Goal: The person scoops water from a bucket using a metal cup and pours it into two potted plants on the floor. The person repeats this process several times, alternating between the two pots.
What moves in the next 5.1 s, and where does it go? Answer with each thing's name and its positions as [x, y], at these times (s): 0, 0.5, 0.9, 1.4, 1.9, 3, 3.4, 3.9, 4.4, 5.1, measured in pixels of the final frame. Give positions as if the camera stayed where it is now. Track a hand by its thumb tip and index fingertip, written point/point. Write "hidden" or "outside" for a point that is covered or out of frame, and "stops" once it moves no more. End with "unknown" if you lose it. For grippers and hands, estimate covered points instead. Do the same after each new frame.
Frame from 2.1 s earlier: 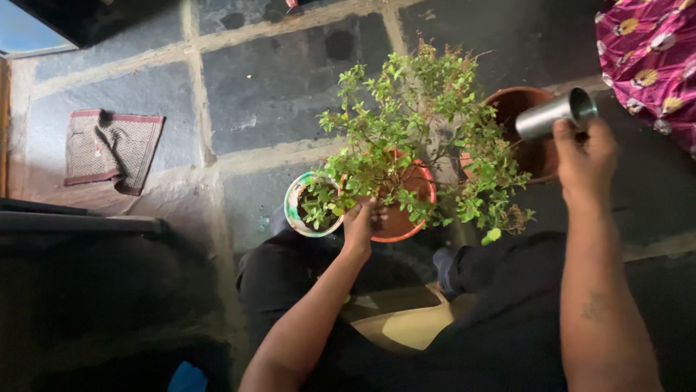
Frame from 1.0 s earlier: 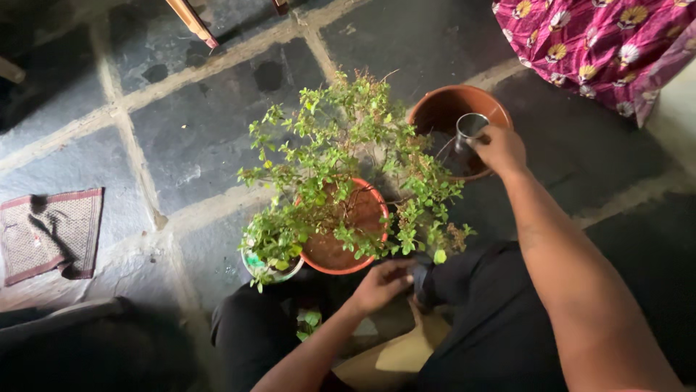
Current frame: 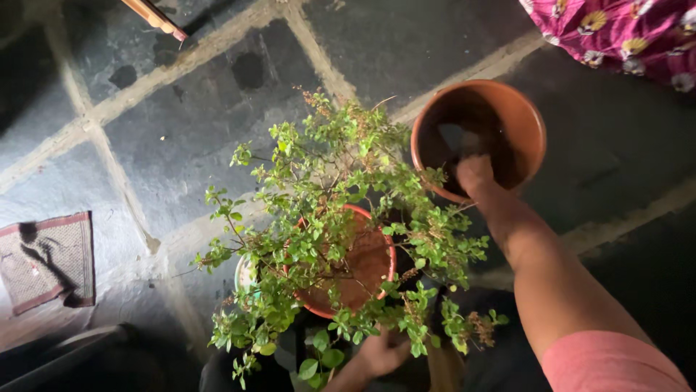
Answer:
steel cup: [470, 149] [453, 176] [453, 169] [486, 133] [520, 165] [312, 375] [301, 386] [261, 367] [179, 356] [191, 336]
left hand: [410, 344]/[410, 319] [412, 343]/[411, 315] [415, 337]/[415, 319] [409, 363]/[411, 337] [381, 380]/[379, 358] outside/[281, 358] outside/[279, 362] [285, 382]/[241, 351] [207, 357]/[157, 344] [210, 341]/[171, 329]
right hand: [465, 171]/[466, 173] [462, 179]/[462, 178] [471, 176]/[466, 173] [492, 150]/[499, 144] [533, 194]/[541, 192] outside/[329, 383] outside outside [306, 381]/[295, 349] [314, 369]/[305, 341]

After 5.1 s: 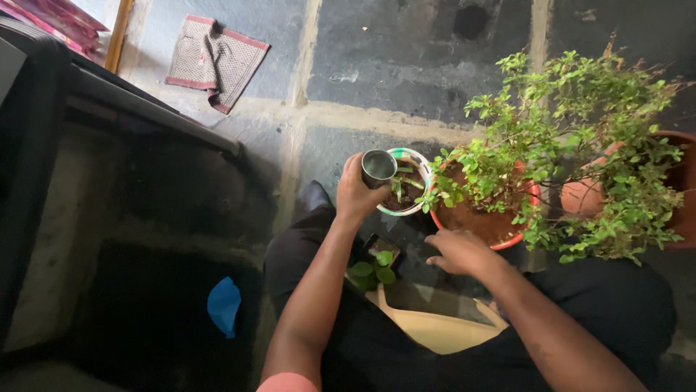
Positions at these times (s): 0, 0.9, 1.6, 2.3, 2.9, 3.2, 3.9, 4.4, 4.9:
steel cup: [377, 169] [381, 180] [392, 185] [405, 192] [424, 193] [461, 183] [443, 169] [435, 163] [437, 158]
left hand: [388, 183]/[368, 154] [390, 197]/[372, 164] [408, 201]/[389, 169] [416, 212]/[404, 173] [411, 212]/[407, 165] [391, 160]/[404, 167] [415, 165]/[419, 165] [415, 163]/[415, 172] [411, 160]/[409, 155]
right hand: [430, 264]/[429, 241] [430, 266]/[429, 245] [431, 268]/[431, 247] [420, 220]/[408, 199] [435, 211]/[438, 202] [452, 204]/[476, 193] [430, 188]/[451, 175] [425, 182]/[441, 166] [423, 175]/[447, 168]

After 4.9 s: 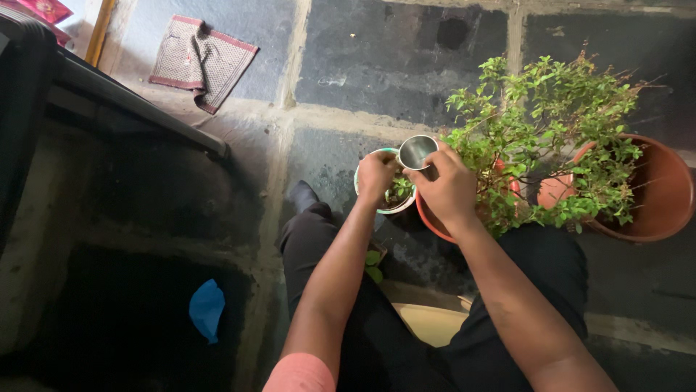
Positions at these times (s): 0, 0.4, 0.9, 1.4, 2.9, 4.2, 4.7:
steel cup: [420, 156] [428, 158] [462, 173] [495, 188] [514, 226] [638, 181] [566, 149]
left hand: [394, 160]/[393, 155] [393, 156]/[391, 150] [397, 168]/[394, 157] [431, 221]/[433, 212] [516, 252]/[507, 207] [451, 198]/[446, 184] [450, 191]/[450, 186]
right hand: [406, 171]/[428, 165] [416, 176]/[439, 167] [450, 192]/[473, 181] [484, 207]/[507, 200] [494, 251]/[541, 208] [601, 186]/[655, 165] [537, 159]/[589, 132]

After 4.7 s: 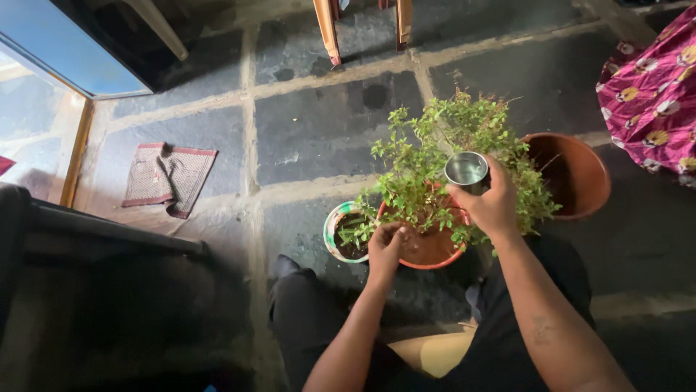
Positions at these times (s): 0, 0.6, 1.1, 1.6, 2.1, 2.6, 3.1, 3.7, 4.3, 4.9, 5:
steel cup: [467, 173] [468, 142] [450, 158] [441, 162] [440, 164] [439, 159] [439, 161] [439, 167] [439, 172] [455, 153] [457, 153]
left hand: [401, 229]/[401, 225] [408, 233]/[408, 229] [412, 237]/[410, 233] [412, 237]/[410, 231] [413, 237]/[410, 231] [415, 238]/[413, 232] [416, 238]/[414, 233] [415, 239]/[414, 234] [406, 234]/[406, 231] [412, 240]/[412, 236] [412, 240]/[412, 236]
right hand: [450, 185]/[477, 157] [452, 158]/[469, 132] [438, 172]/[456, 140] [431, 178]/[443, 144] [434, 180]/[444, 143] [433, 175]/[444, 140] [433, 176]/[443, 140] [433, 182]/[441, 144] [436, 191]/[443, 150] [445, 167]/[462, 135] [448, 166]/[463, 136]

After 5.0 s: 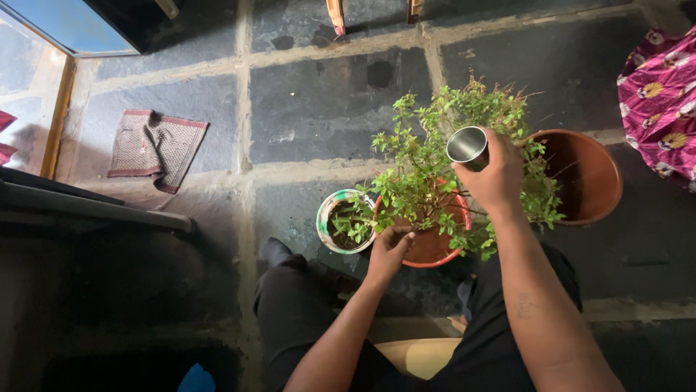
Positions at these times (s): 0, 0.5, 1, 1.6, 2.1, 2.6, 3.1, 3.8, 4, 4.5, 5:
steel cup: [468, 149] [465, 153] [460, 154] [461, 155] [456, 157] [457, 158] [461, 162] [453, 157] [451, 155] [455, 158] [464, 161]
right hand: [456, 163]/[476, 131] [455, 164]/[476, 132] [451, 166]/[469, 133] [454, 168]/[471, 134] [448, 170]/[462, 142] [452, 171]/[465, 139] [454, 177]/[469, 144] [446, 171]/[458, 139] [444, 170]/[458, 138] [449, 172]/[462, 139] [457, 177]/[471, 139]

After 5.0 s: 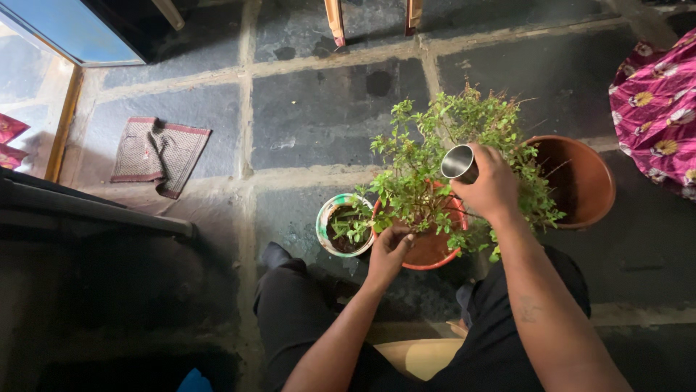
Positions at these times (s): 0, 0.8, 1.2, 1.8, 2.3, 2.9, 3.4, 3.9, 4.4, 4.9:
steel cup: [460, 166] [468, 160] [472, 160] [479, 161] [491, 160] [488, 168] [488, 169] [496, 154] [489, 151] [487, 151]
right hand: [454, 181]/[467, 144] [458, 174]/[477, 142] [461, 174]/[483, 143] [470, 173]/[489, 144] [481, 174]/[502, 139] [483, 183]/[495, 150] [482, 184]/[496, 149] [486, 167]/[508, 134] [480, 162]/[502, 129] [479, 163]/[499, 129]

